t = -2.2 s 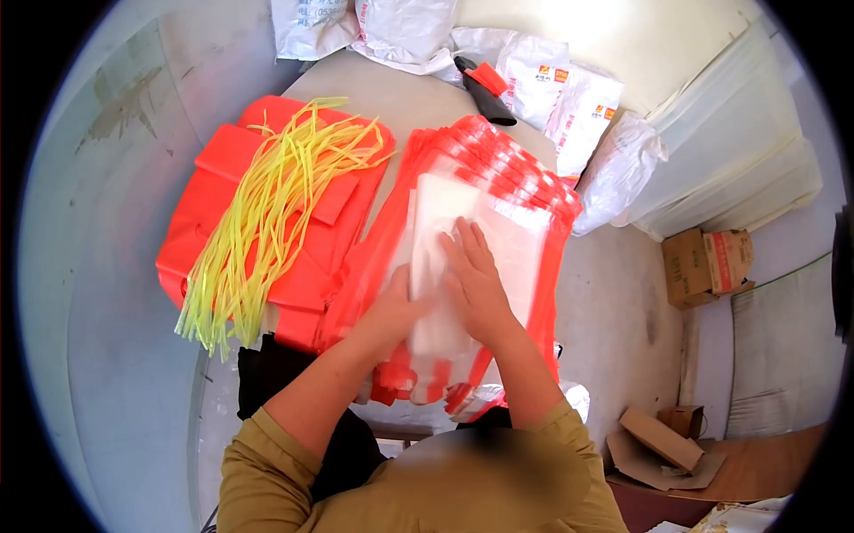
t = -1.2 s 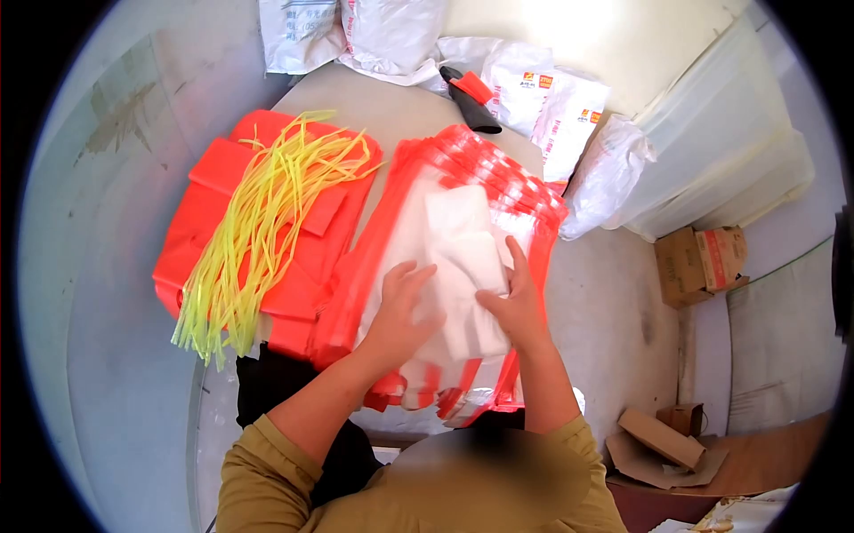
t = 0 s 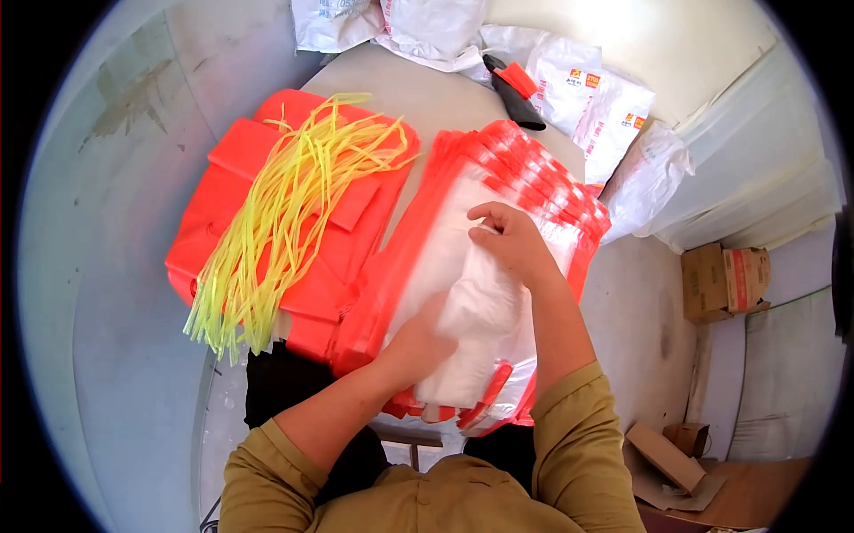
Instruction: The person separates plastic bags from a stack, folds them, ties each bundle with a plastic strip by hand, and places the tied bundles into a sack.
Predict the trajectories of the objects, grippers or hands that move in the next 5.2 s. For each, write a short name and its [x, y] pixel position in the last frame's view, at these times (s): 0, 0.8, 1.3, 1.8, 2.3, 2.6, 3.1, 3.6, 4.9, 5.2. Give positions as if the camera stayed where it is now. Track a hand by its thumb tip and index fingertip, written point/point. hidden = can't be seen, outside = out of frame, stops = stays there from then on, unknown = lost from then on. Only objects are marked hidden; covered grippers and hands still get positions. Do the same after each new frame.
folded white plastic bag bundle: [472, 317] [470, 309] [478, 303] [473, 298] [487, 297] [489, 300] [486, 302] [461, 290] stops
yellow plastic tie strip: hidden hidden hidden hidden hidden [321, 240] [426, 261] [410, 251] [501, 292] [502, 282]
left hand: [450, 340]/[451, 291] [454, 328]/[447, 285] [467, 339]/[443, 273] [460, 328]/[449, 282] [332, 291]/[321, 277] [328, 285]/[321, 269] [423, 273]/[431, 260] [454, 291]/[446, 258] [431, 279]/[431, 269] [436, 281]/[437, 270]
right hand: [476, 233]/[473, 219] [528, 319]/[533, 292] [487, 334]/[521, 280] [480, 333]/[488, 286] [506, 325]/[510, 284] [511, 323]/[511, 282] [501, 313]/[494, 279] [510, 312]/[517, 274] [529, 279]/[527, 261] [516, 244]/[519, 230]

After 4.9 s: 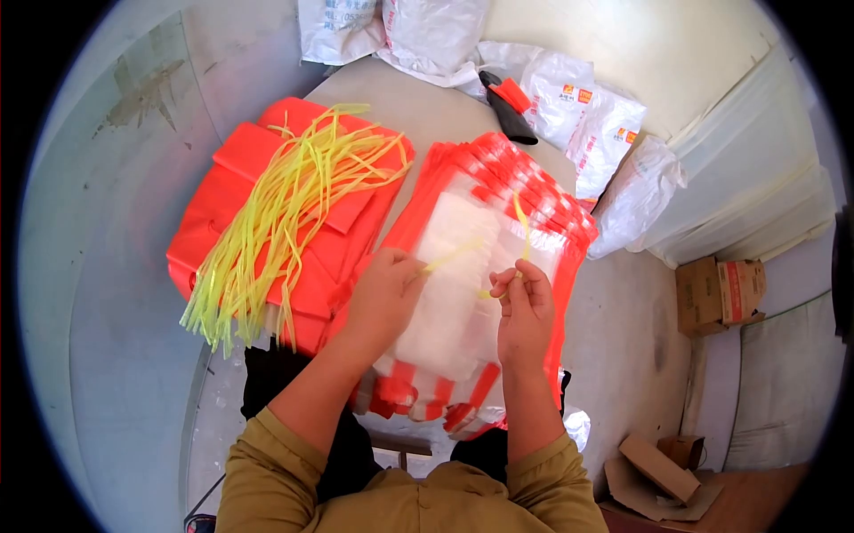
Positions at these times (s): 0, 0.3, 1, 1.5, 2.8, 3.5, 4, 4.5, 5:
yellow plastic tie strip: [486, 292] [487, 282] [446, 270] [443, 281] [447, 279] [442, 265] [441, 272] [440, 268] [445, 277]
left hand: [419, 279]/[420, 270] [424, 281]/[425, 270] [437, 281]/[442, 269] [434, 274]/[434, 268] [403, 275]/[395, 281] [437, 281]/[437, 244] [433, 276]/[425, 273] stops
right hand: [513, 280]/[511, 262] [500, 246]/[504, 233] [449, 283]/[447, 272] [456, 292]/[449, 283] [468, 261]/[459, 268] [441, 275]/[439, 270] [439, 279]/[443, 275] [445, 277]/[437, 260] [450, 284]/[451, 263]

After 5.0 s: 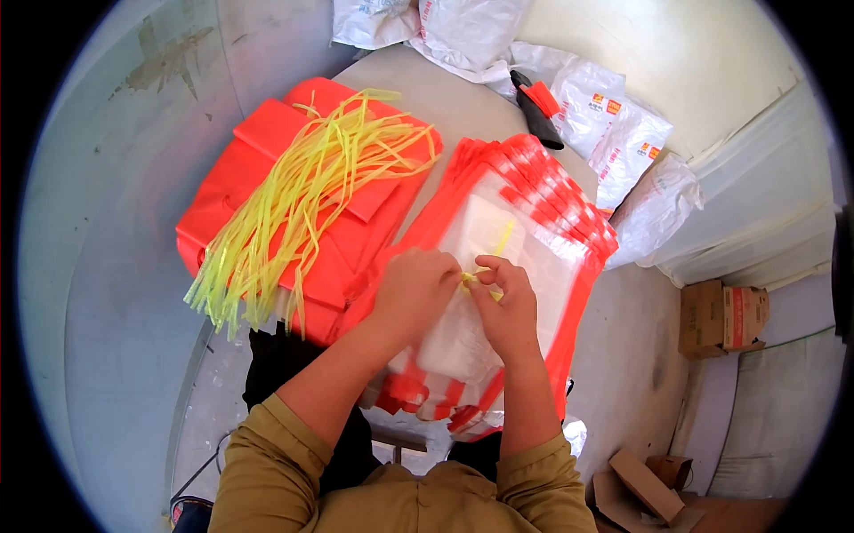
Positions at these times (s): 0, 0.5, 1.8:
left hand: [454, 277]/[451, 275] [453, 276]/[450, 274] [449, 289]/[472, 298]
right hand: [474, 285]/[477, 263] [471, 294]/[464, 279] [486, 313]/[508, 279]

